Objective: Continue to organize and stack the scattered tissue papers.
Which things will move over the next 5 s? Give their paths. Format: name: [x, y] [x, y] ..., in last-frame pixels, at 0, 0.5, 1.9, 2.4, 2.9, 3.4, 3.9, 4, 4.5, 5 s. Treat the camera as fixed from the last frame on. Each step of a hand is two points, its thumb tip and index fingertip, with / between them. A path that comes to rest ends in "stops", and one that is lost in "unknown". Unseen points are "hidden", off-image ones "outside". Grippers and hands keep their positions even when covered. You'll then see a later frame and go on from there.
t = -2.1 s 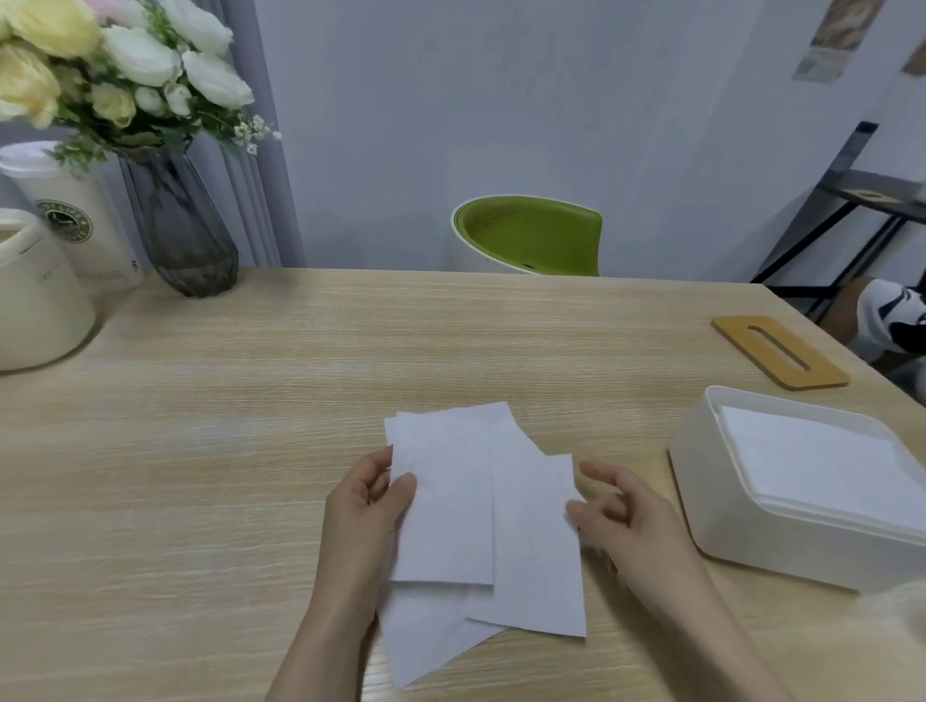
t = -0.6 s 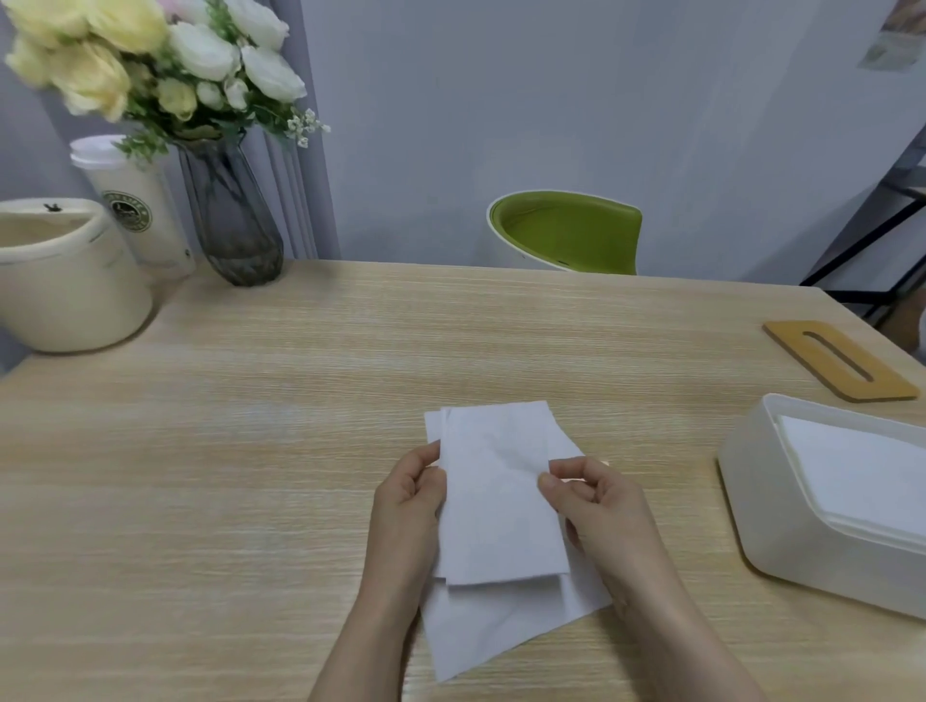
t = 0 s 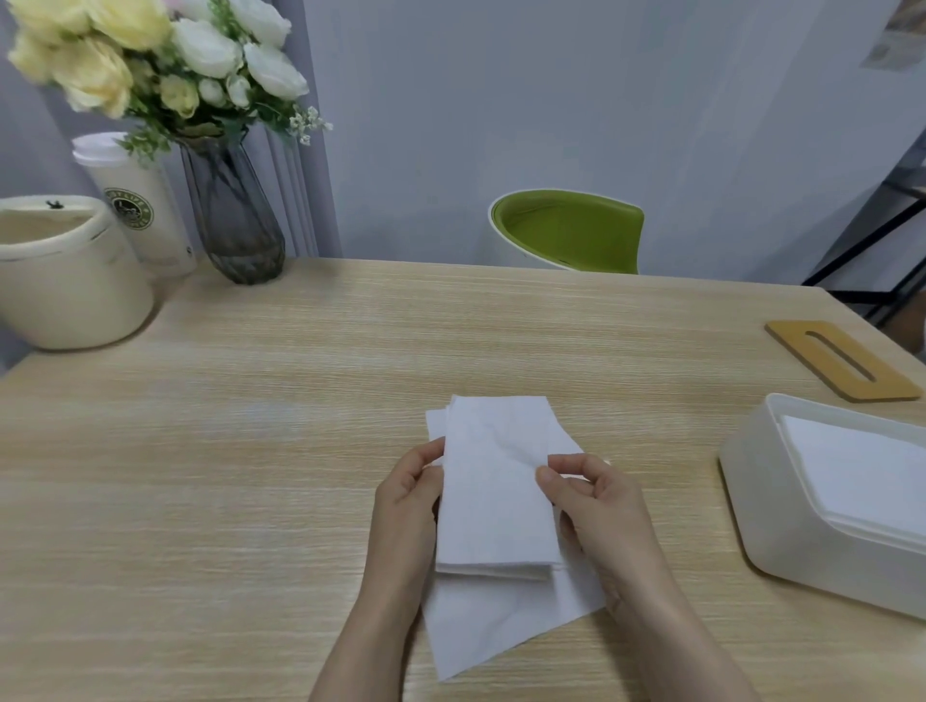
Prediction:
white tissue paper: [499, 482] [495, 488] [451, 475] [460, 474] [482, 486] [483, 484] hidden hidden hidden hidden
white tissue paper: hidden hidden [564, 495] [571, 501] [589, 522] [617, 468] [499, 478] [491, 477] [489, 483] [483, 485]
left hand: [453, 464]/[467, 443] [453, 460]/[459, 442] [414, 463]/[430, 455] [425, 463]/[439, 453] [448, 468]/[461, 453] [437, 463]/[465, 452] [445, 460]/[468, 451] [455, 456]/[471, 454] [445, 450]/[467, 449] [445, 461]/[456, 442]
right hand: [534, 469]/[536, 465] [529, 474]/[536, 471] [585, 507]/[610, 476] [617, 496]/[635, 517] [602, 503]/[615, 517] [651, 471]/[651, 474] [539, 470]/[540, 476] [529, 469]/[531, 476] [528, 473]/[529, 484] [525, 471]/[538, 447]

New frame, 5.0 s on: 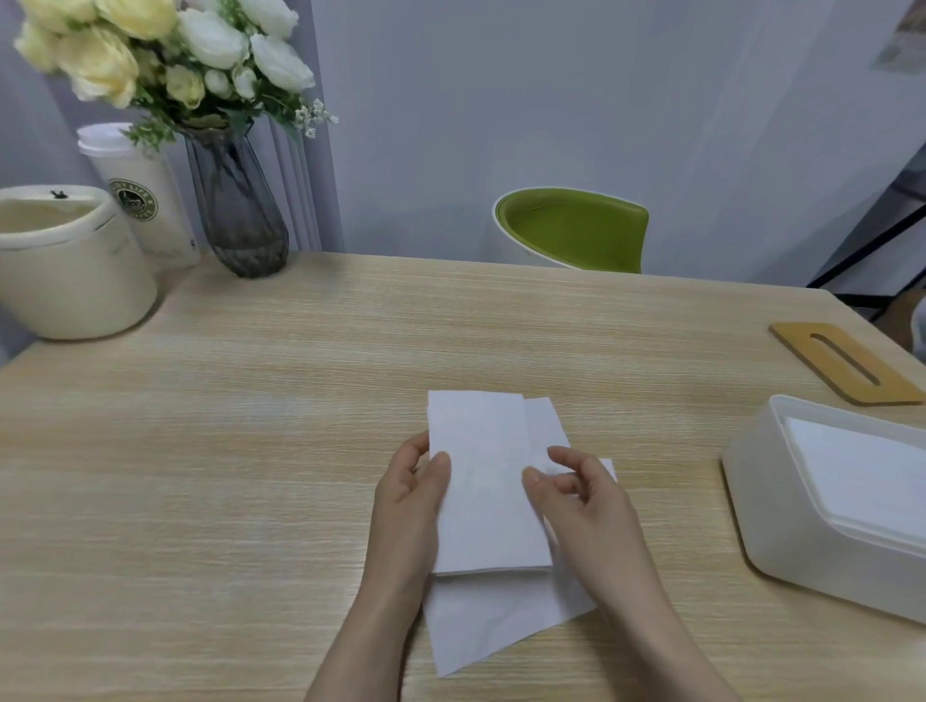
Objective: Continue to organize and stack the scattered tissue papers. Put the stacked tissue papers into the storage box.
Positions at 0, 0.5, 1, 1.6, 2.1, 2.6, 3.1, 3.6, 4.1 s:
white tissue paper: [485, 482] [491, 494] [552, 532] [561, 486] [607, 468] [819, 456] outside [897, 489] [887, 491]
left hand: [447, 457]/[458, 438] [470, 463]/[476, 439] [502, 494]/[513, 435] [495, 482]/[515, 439] [556, 460]/[561, 427] [760, 432]/[759, 390] [872, 456]/[865, 420] [842, 468]/[837, 431] outside/[857, 518]
right hand: [526, 469]/[539, 445] [528, 474]/[517, 451] [568, 475]/[545, 459] [601, 483]/[599, 455] [679, 477]/[677, 466] [914, 466]/[915, 470] outside outside outside/[901, 518]

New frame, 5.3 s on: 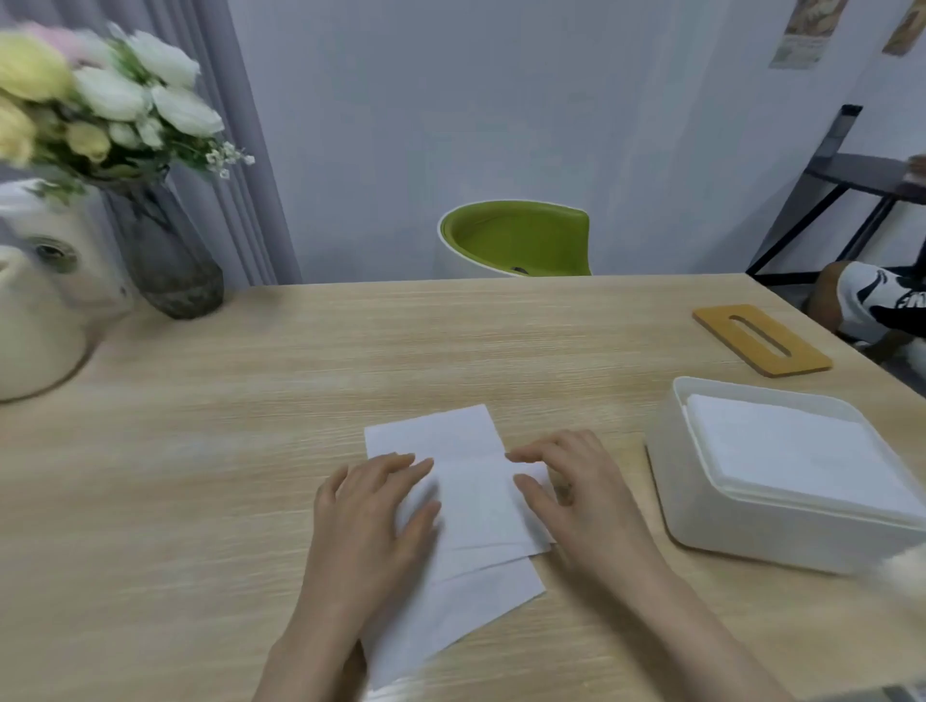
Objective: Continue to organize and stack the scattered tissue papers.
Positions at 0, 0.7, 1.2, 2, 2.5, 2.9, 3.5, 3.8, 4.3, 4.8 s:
white tissue paper: [470, 505] [459, 506] [484, 475] [458, 478] [409, 478] [411, 481] [394, 480] [323, 481] [321, 488] [322, 489]
white tissue paper: [477, 557] [477, 557] [477, 557] [477, 557] [477, 557] [477, 557] [477, 557] [477, 557] [444, 528] [455, 442]
left hand: [437, 503]/[433, 471] [429, 509]/[429, 467] [426, 472]/[414, 441] [421, 477]/[437, 467] [371, 484]/[383, 472] [375, 484]/[383, 462] [357, 486]/[357, 460] [281, 485]/[284, 462] [274, 491]/[278, 463] [276, 491]/[277, 464]
right hand: [517, 475]/[504, 456] [490, 468]/[492, 466] [529, 466]/[516, 471] [488, 487]/[485, 482] [493, 499]/[481, 475] [465, 511]/[475, 469] [470, 476]/[467, 451] [448, 479]/[449, 458] [452, 468]/[459, 473] [483, 389]/[465, 393]

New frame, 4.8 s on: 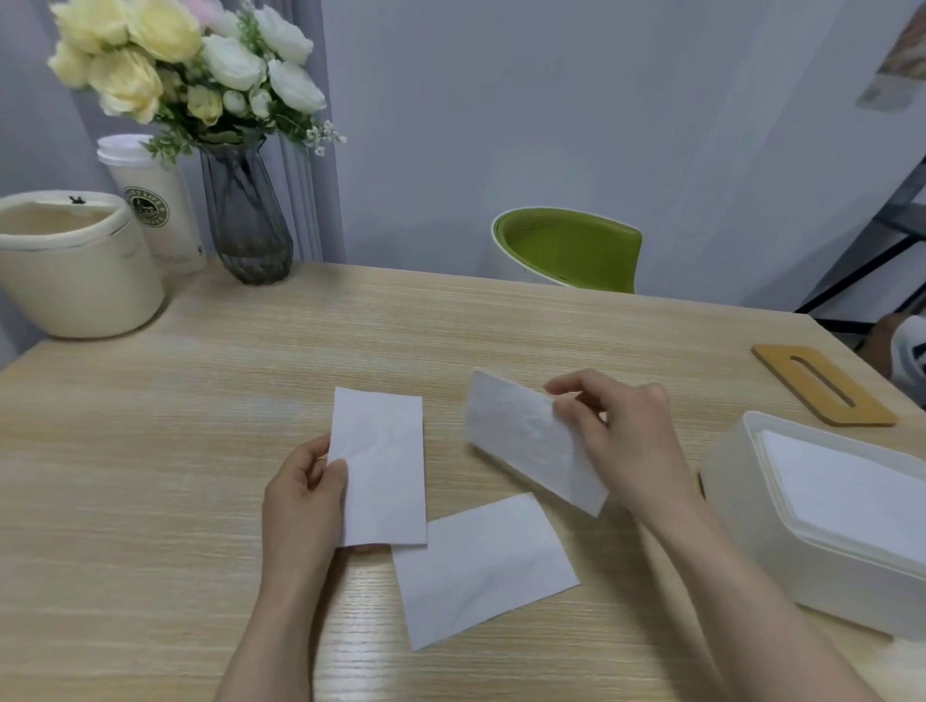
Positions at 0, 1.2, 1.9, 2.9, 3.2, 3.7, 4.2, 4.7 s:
white tissue paper: [379, 468] [490, 477] hidden hidden hidden hidden hidden hidden
white tissue paper: [535, 441] [598, 503] [515, 461] [504, 472] [510, 480] [521, 482] [424, 468] [408, 480]
left hand: [340, 463]/[346, 437] [449, 474]/[468, 449] [449, 466]/[468, 446] [463, 465]/[467, 446] [456, 462]/[471, 446] [474, 484]/[496, 432] [372, 478]/[383, 424] [362, 486]/[368, 439]
right hand: [558, 394]/[539, 395] [603, 479]/[603, 485] [546, 453]/[546, 454] [534, 459]/[542, 450] [530, 483]/[545, 460] [534, 481]/[542, 456] [529, 496]/[528, 471] [487, 528]/[498, 501]

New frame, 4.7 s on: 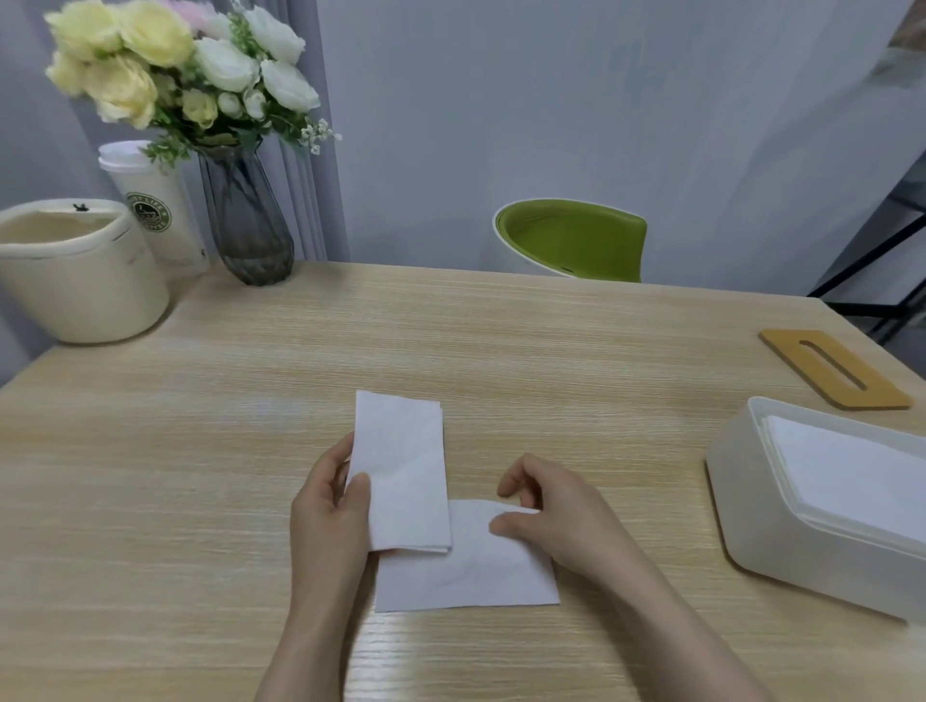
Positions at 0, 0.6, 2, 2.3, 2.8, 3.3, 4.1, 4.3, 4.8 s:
white tissue paper: [401, 472] [444, 462] [524, 478] [516, 471] [524, 476] hidden hidden hidden hidden
white tissue paper: [466, 557] [570, 496] [628, 414] [606, 446] [616, 468] [573, 457] [568, 458] [559, 461] [577, 489]
left hand: [365, 481]/[370, 434] [407, 477]/[409, 426] [480, 472]/[493, 435] [489, 471]/[498, 434] [494, 476]/[502, 439] [499, 475]/[506, 440] [505, 482]/[506, 439] [500, 479]/[499, 436] [510, 446]/[470, 405]
right hand: [491, 520]/[500, 494] [613, 503]/[612, 502] [648, 426]/[649, 427] [622, 458]/[624, 459] [621, 453]/[611, 451] [583, 438]/[583, 436] [579, 439]/[584, 440] [585, 452]/[606, 430] [610, 490]/[580, 458]

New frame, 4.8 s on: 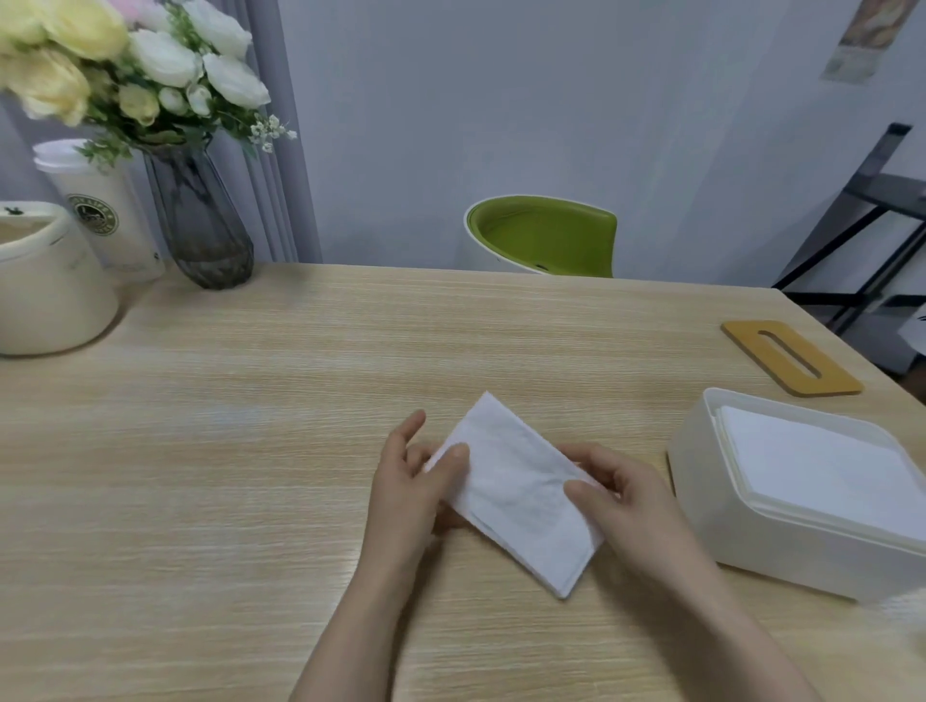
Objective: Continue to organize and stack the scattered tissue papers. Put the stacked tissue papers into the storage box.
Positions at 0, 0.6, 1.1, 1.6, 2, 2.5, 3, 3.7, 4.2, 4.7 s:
white tissue paper: [515, 492] [523, 469] [530, 475] [534, 486] [539, 486] [536, 484] [558, 443] [848, 452] [837, 469] [831, 467]
left hand: [469, 447]/[431, 406] [469, 456]/[467, 409] [485, 470]/[482, 421] [496, 483]/[489, 443] [501, 475]/[491, 445] [478, 486]/[480, 458] [478, 430]/[476, 380] [763, 416]/[780, 402] [756, 441]/[775, 438] [741, 455]/[764, 447]
right hand: [570, 487]/[539, 456] [574, 481]/[562, 463] [566, 496]/[568, 472] [571, 502]/[581, 493] [572, 507]/[581, 493] [575, 512]/[580, 499] [632, 456]/[654, 394] outside [925, 480]/[912, 475] [922, 484]/[912, 474]

